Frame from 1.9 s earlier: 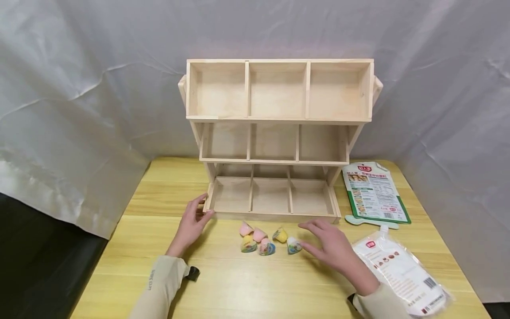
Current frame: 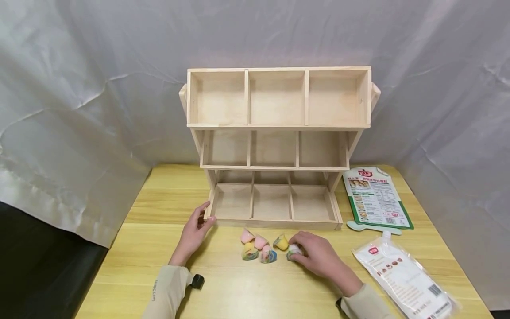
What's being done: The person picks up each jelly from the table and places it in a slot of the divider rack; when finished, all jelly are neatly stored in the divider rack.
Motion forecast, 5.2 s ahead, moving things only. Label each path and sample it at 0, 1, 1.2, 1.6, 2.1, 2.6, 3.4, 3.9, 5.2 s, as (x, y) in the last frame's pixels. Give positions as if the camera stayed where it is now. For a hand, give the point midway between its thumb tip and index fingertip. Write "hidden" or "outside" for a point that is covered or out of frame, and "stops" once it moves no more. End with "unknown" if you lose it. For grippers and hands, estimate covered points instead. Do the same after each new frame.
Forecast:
white jelly cup: (293, 252) (293, 240) (290, 237) (283, 229) (267, 216) (248, 209) (237, 201) (233, 197) (226, 193)
right hand: (290, 251) (291, 238) (289, 234) (281, 226) (264, 215) (247, 207) (236, 197) (232, 194) (223, 193)

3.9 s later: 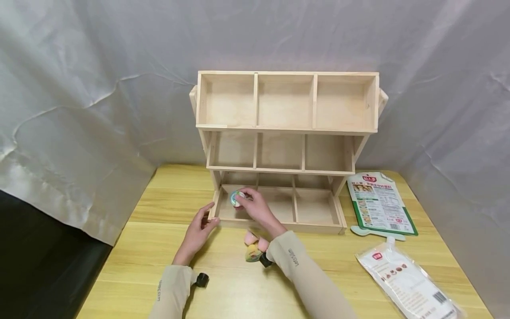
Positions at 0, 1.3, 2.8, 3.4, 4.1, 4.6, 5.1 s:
right hand: (236, 195) (227, 194) (227, 195) (246, 201) (286, 231) (282, 237) (281, 239)

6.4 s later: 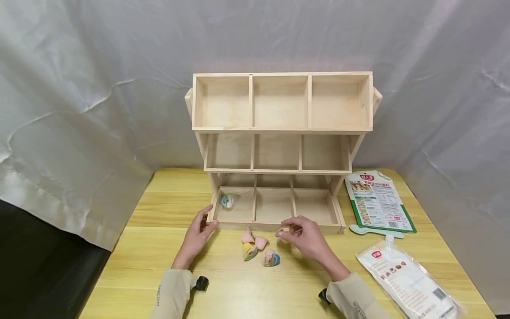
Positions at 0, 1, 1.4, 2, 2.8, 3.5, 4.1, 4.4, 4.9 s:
yellow jelly cup: (283, 233) (280, 224) (277, 221) (269, 217) (254, 208) (246, 203) (243, 202) stops
right hand: (280, 230) (278, 219) (274, 220) (267, 218) (252, 208) (245, 204) (241, 202) stops

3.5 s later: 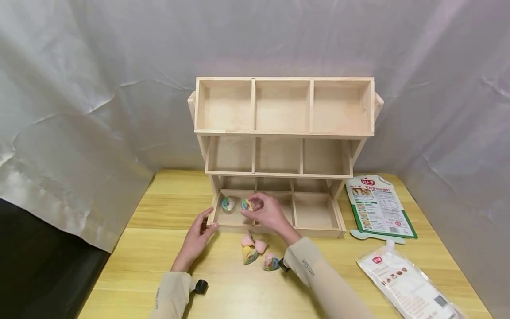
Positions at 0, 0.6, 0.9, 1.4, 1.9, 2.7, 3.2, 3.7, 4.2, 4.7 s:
yellow jelly cup: (247, 206) (244, 205) (243, 206) (243, 208) (243, 211) (241, 215) stops
right hand: (245, 207) (242, 205) (241, 205) (241, 208) (240, 213) (240, 215) (241, 211) (249, 211) (261, 227) (270, 245)

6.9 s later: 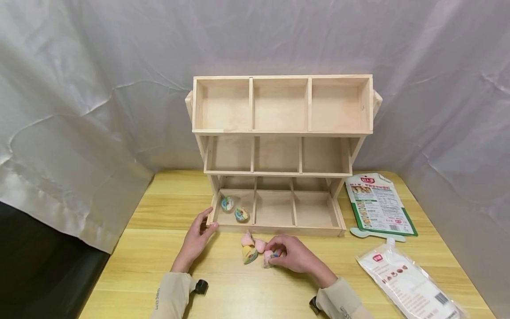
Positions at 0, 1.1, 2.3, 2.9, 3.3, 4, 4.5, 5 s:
pink jelly cup with blue lid: (271, 258) (272, 240) (276, 228) (279, 221) (278, 219) (277, 217) (275, 208) (270, 202)
right hand: (268, 257) (270, 239) (273, 223) (275, 215) (274, 216) (274, 217) (272, 208) (267, 201)

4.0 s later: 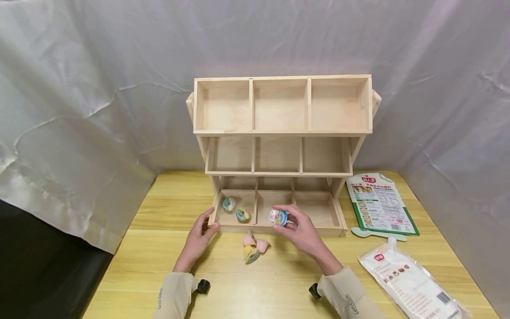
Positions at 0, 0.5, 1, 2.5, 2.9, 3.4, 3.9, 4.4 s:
pink jelly cup with blue lid: (278, 217) (276, 208) (271, 202) stops
right hand: (275, 217) (273, 208) (268, 201) stops

